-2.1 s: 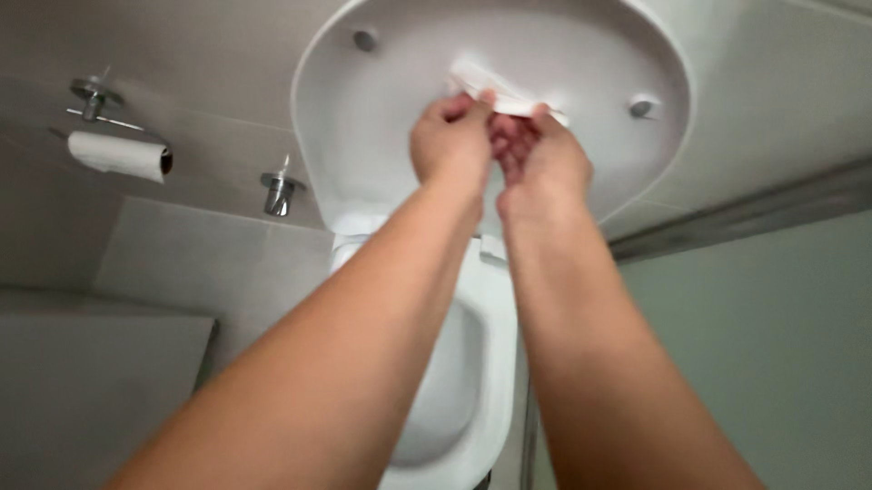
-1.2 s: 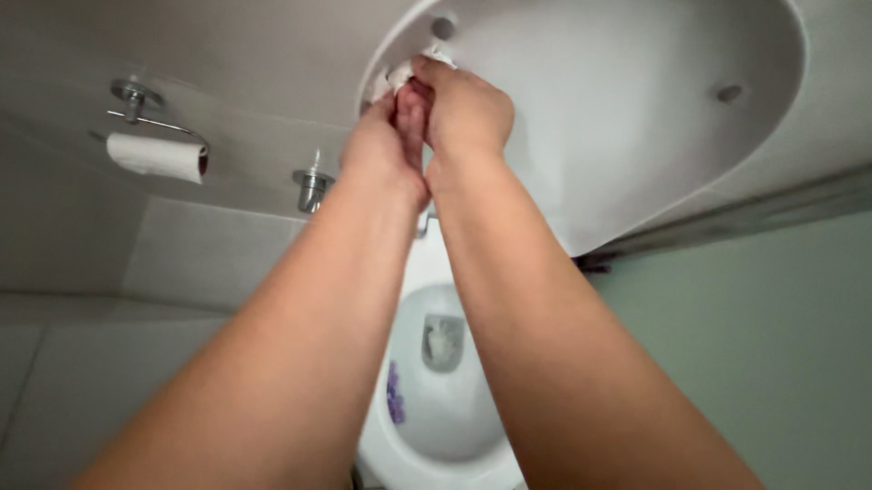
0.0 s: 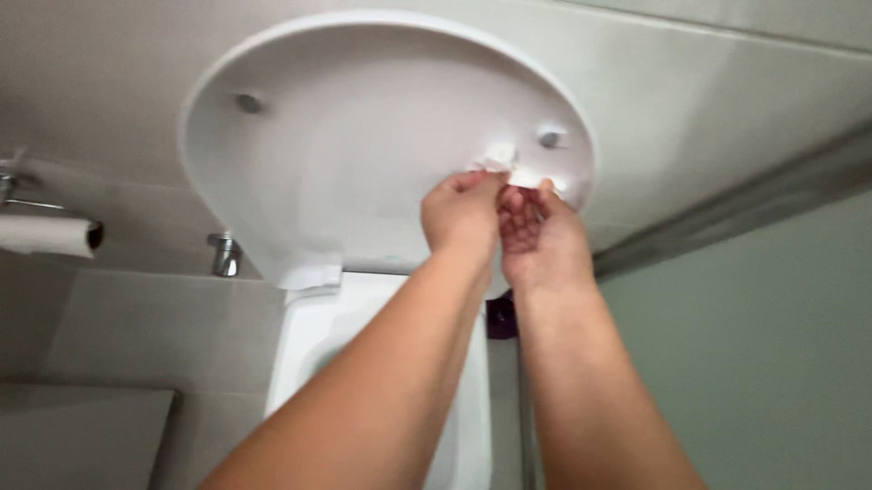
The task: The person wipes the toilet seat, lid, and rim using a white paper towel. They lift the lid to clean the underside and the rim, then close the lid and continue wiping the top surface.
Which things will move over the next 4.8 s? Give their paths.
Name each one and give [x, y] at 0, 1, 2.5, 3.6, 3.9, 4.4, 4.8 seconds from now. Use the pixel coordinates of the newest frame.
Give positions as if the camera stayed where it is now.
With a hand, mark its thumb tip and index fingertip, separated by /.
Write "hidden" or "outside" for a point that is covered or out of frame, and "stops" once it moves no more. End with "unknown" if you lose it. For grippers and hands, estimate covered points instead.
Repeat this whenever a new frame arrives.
white paper towel: [515, 171] [278, 182] [475, 196] [305, 215] [391, 209] [483, 218] [389, 225]
left hand: [502, 173]/[498, 177] [283, 202]/[297, 191] [451, 197]/[451, 202] [314, 226]/[327, 228] [384, 217]/[397, 218] [466, 221]/[458, 225] [375, 230]/[379, 233]
right hand: [550, 179]/[535, 187] [268, 167]/[265, 192] [504, 205]/[489, 205] [311, 210]/[316, 229] [406, 202]/[407, 219] [503, 233]/[488, 228] [419, 238]/[404, 229]

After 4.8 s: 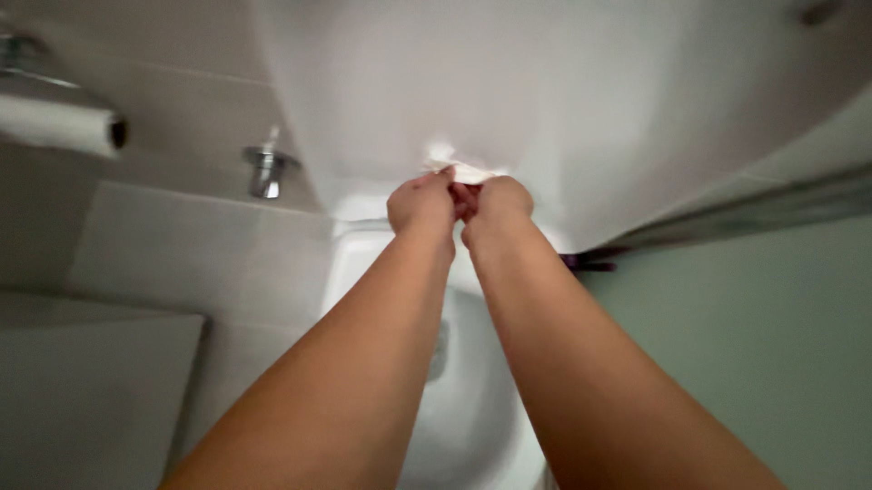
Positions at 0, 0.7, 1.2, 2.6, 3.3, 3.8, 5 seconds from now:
white paper towel: [461, 169] [334, 167] [444, 177] hidden [527, 204] outside [477, 387]
white toilet lid: [531, 82] [531, 82] [531, 82] [531, 82] [531, 82] [484, 75] [425, 352]
left hand: [449, 173]/[451, 176] [318, 174]/[330, 177] [430, 182]/[435, 189] [320, 185]/[335, 180] [509, 53]/[503, 67] outside [439, 457]/[444, 444]
right hand: [489, 187]/[473, 175] [342, 155]/[340, 158] [461, 176]/[459, 176] [345, 203]/[350, 198] [549, 206]/[539, 202] outside [494, 394]/[489, 374]

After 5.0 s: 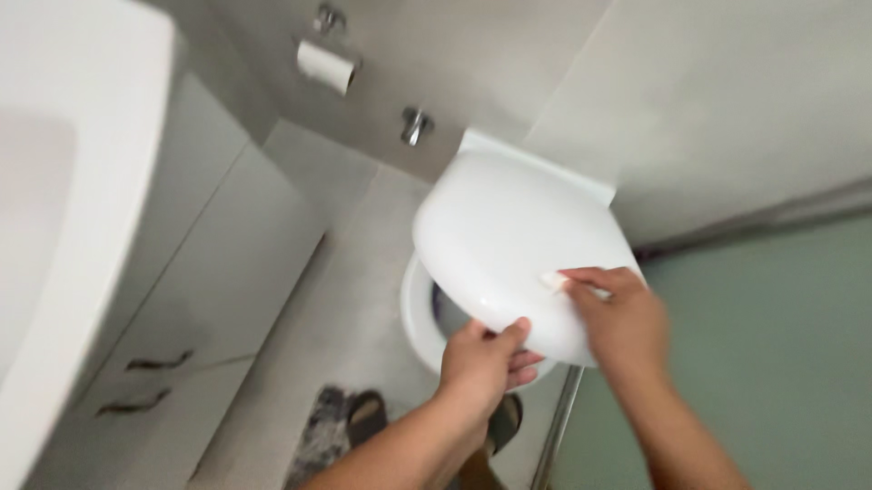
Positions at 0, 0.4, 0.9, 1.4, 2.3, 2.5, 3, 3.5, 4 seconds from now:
white paper towel: [559, 282] [444, 358] [430, 335] [445, 315] [477, 170] [457, 147] [488, 149] [573, 171] [450, 144]
white toilet lid: [525, 252] [485, 261] stops
left hand: [520, 323]/[520, 326] [435, 343]/[454, 366] [426, 331]/[437, 362] [442, 315]/[401, 357] [489, 256]/[442, 182] stops
right hand: [571, 287]/[569, 276] [452, 343]/[449, 333] [431, 334]/[437, 329] [445, 316]/[448, 312] [492, 169]/[484, 162] [476, 145]/[467, 143] [497, 158]/[508, 155] [593, 183]/[585, 175] [470, 147]/[462, 146]

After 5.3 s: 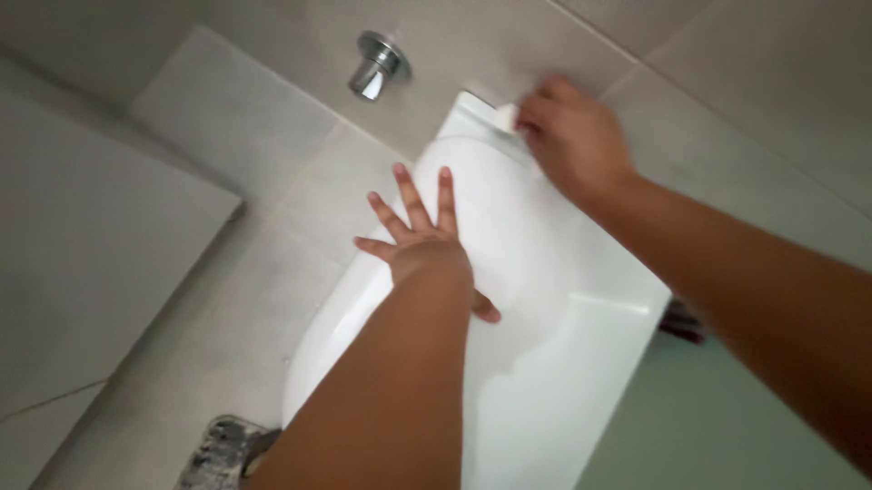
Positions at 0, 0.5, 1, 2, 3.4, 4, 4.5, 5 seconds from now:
white paper towel: [507, 118] [523, 150] [651, 225] [606, 208] [446, 184] [692, 219] [653, 258] [480, 146]
left hand: [499, 322]/[442, 169] [504, 326]/[449, 171] [505, 323]/[448, 171] [503, 322]/[450, 168] [444, 238]/[459, 189] [673, 269]/[704, 228] [601, 304]/[626, 275] [404, 250]/[395, 198]
right hand: [531, 129]/[524, 123] [543, 160]/[528, 159] [668, 244]/[653, 235] [621, 216]/[605, 210] [461, 206]/[466, 212] [707, 244]/[691, 255] [648, 273]/[626, 275] [468, 187]/[462, 146]

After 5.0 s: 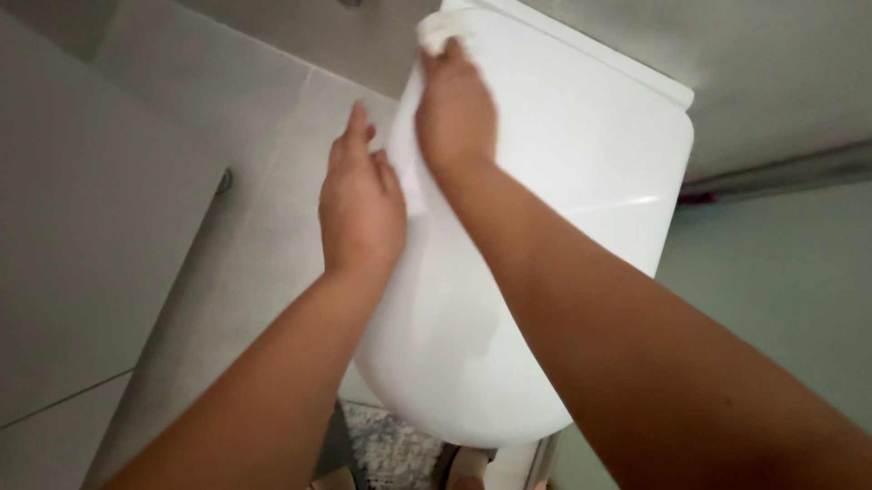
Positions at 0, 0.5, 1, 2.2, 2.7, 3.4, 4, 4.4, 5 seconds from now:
white paper towel: [444, 31] [513, 117] [645, 225] [370, 135] [350, 136] [427, 208] hidden hidden hidden
left hand: [378, 158]/[356, 101] [398, 209]/[391, 167] [400, 220]/[395, 171] [312, 256]/[311, 233] [300, 274]/[299, 251] [414, 267]/[422, 217] [369, 197]/[356, 163] [488, 385]/[487, 331] [596, 126]/[576, 135]
right hand: [440, 85]/[425, 37] [526, 157]/[511, 133] [622, 257]/[627, 237] [395, 122]/[388, 120] [363, 130]/[358, 131] [448, 241]/[438, 224] [387, 214]/[389, 205] [462, 382]/[459, 360] [588, 128]/[579, 130]

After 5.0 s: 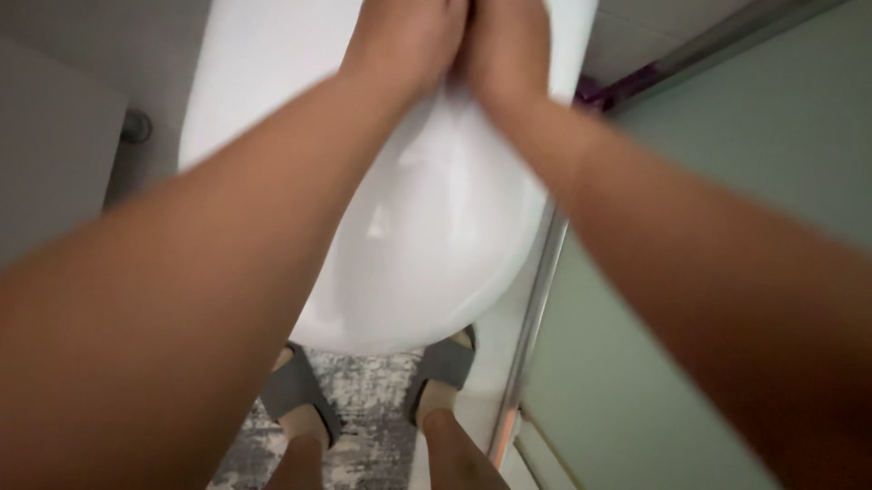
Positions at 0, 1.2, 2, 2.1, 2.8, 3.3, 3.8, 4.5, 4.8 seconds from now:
white paper towel: hidden [537, 152] [581, 63] [572, 106] [556, 14] [564, 183] [507, 324] [436, 299] [285, 283]
left hand: outside/[450, 15] [475, 206]/[456, 90] [455, 284]/[421, 147] [454, 288]/[416, 146] [453, 295]/[426, 149] [449, 295]/[420, 141] [437, 258]/[437, 137] [338, 346]/[357, 309] [246, 337]/[261, 302]
right hand: [467, 5]/[461, 11] [558, 159]/[554, 145] [581, 82]/[583, 76] [569, 127]/[574, 120] [582, 28]/[578, 25] [557, 198]/[561, 194] [511, 330]/[515, 329] [449, 306]/[454, 300] [293, 303]/[297, 297]

